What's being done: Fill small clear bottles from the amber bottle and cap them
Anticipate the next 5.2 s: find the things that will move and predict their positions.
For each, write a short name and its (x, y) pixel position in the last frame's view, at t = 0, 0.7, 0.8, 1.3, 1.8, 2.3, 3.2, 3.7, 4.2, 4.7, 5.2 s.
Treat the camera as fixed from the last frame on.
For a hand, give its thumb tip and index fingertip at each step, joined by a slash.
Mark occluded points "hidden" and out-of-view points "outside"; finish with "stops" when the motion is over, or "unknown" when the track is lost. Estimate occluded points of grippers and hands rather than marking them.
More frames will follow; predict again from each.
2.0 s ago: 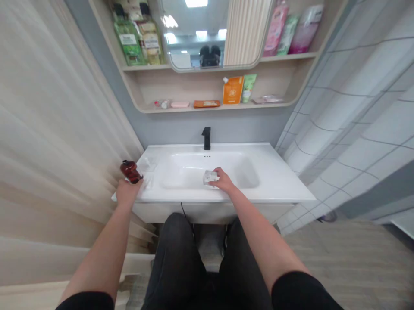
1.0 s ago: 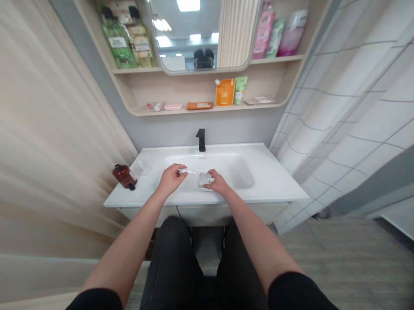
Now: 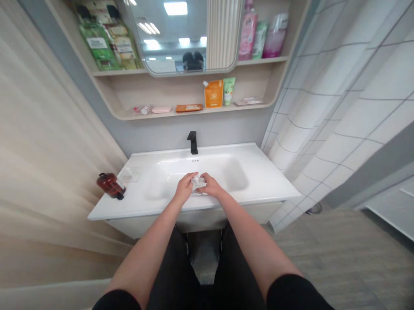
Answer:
small clear bottle: (199, 183) (200, 184) (199, 183) (199, 183) (201, 183) (199, 183) (200, 180) (215, 172) (260, 166) (258, 162) (255, 162)
white pump cap: (195, 179) (197, 178) (196, 179) (197, 178) (197, 178) (195, 180) (197, 175) (215, 165) (264, 159) (260, 155) (260, 155)
left hand: (194, 181)/(199, 174) (196, 181)/(200, 173) (195, 181)/(200, 173) (195, 180)/(200, 174) (195, 180)/(200, 174) (198, 182)/(199, 175) (194, 180)/(191, 172) (184, 189)/(180, 189) (183, 190)/(180, 191) (183, 190)/(180, 190) (173, 186)/(174, 180)
right hand: (197, 190)/(200, 179) (198, 190)/(201, 179) (198, 190)/(201, 179) (198, 190)/(201, 179) (197, 189)/(201, 178) (197, 189)/(201, 178) (199, 186)/(203, 171) (212, 176)/(222, 163) (257, 165)/(266, 161) (252, 163)/(267, 159) (205, 192)/(207, 190)

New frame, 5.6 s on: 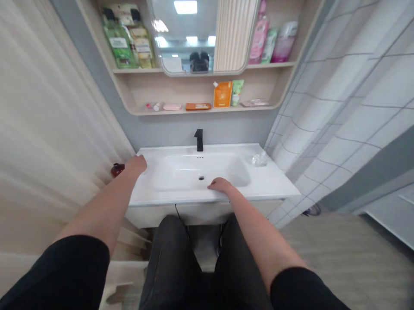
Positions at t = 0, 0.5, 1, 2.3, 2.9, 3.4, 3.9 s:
small clear bottle: (166, 170) (198, 175) (205, 181) stops
white pump cap: hidden (186, 172) (197, 175) (198, 173) (198, 174) (198, 174) (162, 166)
left hand: (145, 156)/(144, 160) (188, 174)/(189, 169) (200, 179)/(199, 171) (200, 181)/(196, 166) (201, 180)/(198, 167) (201, 178)/(202, 170) (167, 169)/(165, 166)
right hand: (208, 188)/(211, 188) (206, 186)/(208, 174) (206, 191)/(206, 175) (199, 189)/(204, 177) stops

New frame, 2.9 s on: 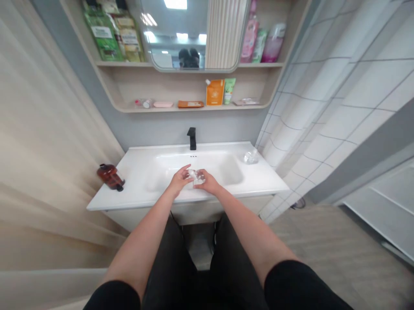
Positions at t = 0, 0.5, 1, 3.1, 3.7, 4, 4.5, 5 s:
amber bottle: (109, 176) (109, 176) (109, 176) (101, 165) (178, 171) (184, 173) (184, 174) (181, 172)
white pump cap: (191, 173) (192, 173) (154, 165) (135, 177) stops
left hand: (195, 179)/(192, 165) (194, 176)/(196, 169) (159, 168)/(157, 166) (115, 167)/(94, 164) (183, 178)/(176, 165) (186, 179)/(182, 165) (185, 178)/(183, 166) (181, 177)/(185, 165)

